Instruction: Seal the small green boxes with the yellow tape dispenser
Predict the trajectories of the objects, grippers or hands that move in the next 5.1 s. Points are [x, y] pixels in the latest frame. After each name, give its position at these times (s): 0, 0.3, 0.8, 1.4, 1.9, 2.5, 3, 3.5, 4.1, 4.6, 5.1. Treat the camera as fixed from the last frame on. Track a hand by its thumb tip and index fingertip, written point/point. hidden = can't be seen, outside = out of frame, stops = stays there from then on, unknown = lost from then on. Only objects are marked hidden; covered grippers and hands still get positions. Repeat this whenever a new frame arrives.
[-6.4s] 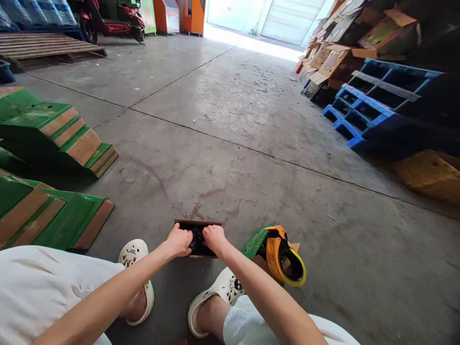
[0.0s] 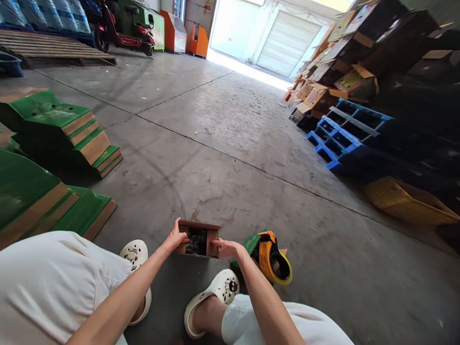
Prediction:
left hand: [187, 236]/[178, 221] [188, 231]/[182, 222] [188, 235]/[182, 223] [190, 238]/[178, 222] [185, 238]/[176, 221] [180, 243]/[176, 221] [180, 246]/[178, 225] [180, 243]/[182, 229] [188, 257]/[196, 232] [184, 258]/[192, 230] [190, 267]/[193, 237]

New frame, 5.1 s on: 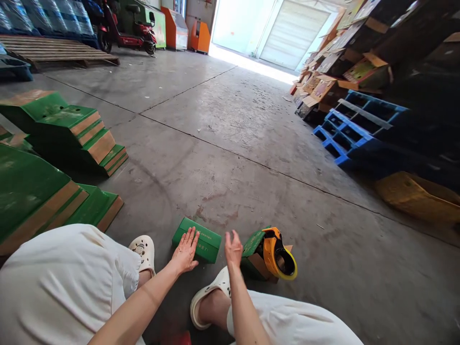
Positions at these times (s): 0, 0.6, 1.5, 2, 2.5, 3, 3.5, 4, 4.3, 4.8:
yellow tape dispenser: [279, 255] [274, 251] [193, 227] [192, 229] [191, 230] [191, 231] [194, 231] [193, 230] [193, 230] [197, 231]
left hand: [195, 262]/[198, 233] [188, 242]/[188, 226] [190, 240]/[189, 227] [173, 220]/[176, 223] [182, 220]/[180, 223] [184, 221]/[180, 224] [185, 221]/[180, 228] [185, 222]/[181, 228] [185, 222]/[181, 229] [177, 218]/[177, 222]
right hand: [229, 233]/[231, 230] [259, 247]/[271, 253] [195, 230]/[193, 229] [194, 234]/[191, 233] unknown

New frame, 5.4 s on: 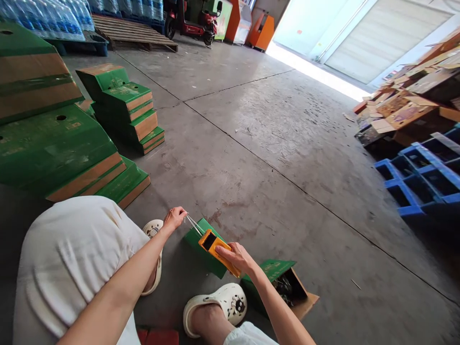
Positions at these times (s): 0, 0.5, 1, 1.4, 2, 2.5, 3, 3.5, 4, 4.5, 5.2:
small green box: [206, 249] [206, 249] [206, 249] [206, 249] [206, 249] [208, 245] [210, 246] stops
yellow tape dispenser: [219, 252] [216, 249] [215, 248] [215, 247] [215, 247] [216, 247] [217, 248] [216, 249] [242, 269] [236, 270] [266, 299]
left hand: [186, 212]/[186, 215] [184, 211]/[185, 214] [185, 213]/[185, 217] [192, 223]/[193, 226] [190, 219]/[192, 217] [195, 218]/[196, 214] [195, 230]/[198, 220] [196, 245]/[205, 224] [197, 250]/[204, 224] [201, 258]/[211, 232] [205, 271]/[221, 242]
right hand: [217, 247]/[226, 256] [213, 242]/[223, 254] [212, 240]/[221, 254] [211, 239]/[221, 252] [212, 240]/[221, 252] [213, 240]/[223, 252] [212, 241]/[224, 251] [212, 241]/[223, 252] [232, 259]/[245, 269] [228, 263]/[237, 272] [252, 284]/[264, 297]

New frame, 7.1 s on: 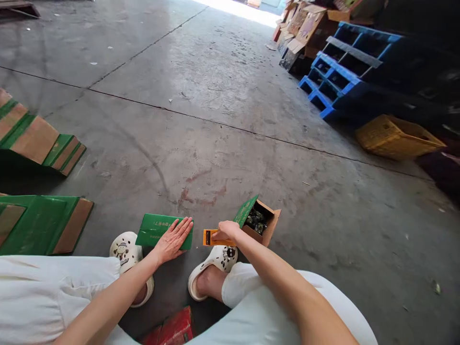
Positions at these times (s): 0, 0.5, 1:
yellow tape dispenser: [219, 237] [204, 238] [208, 236]
right hand: [213, 239]/[219, 234] [197, 236]/[199, 231] [200, 235]/[205, 229]

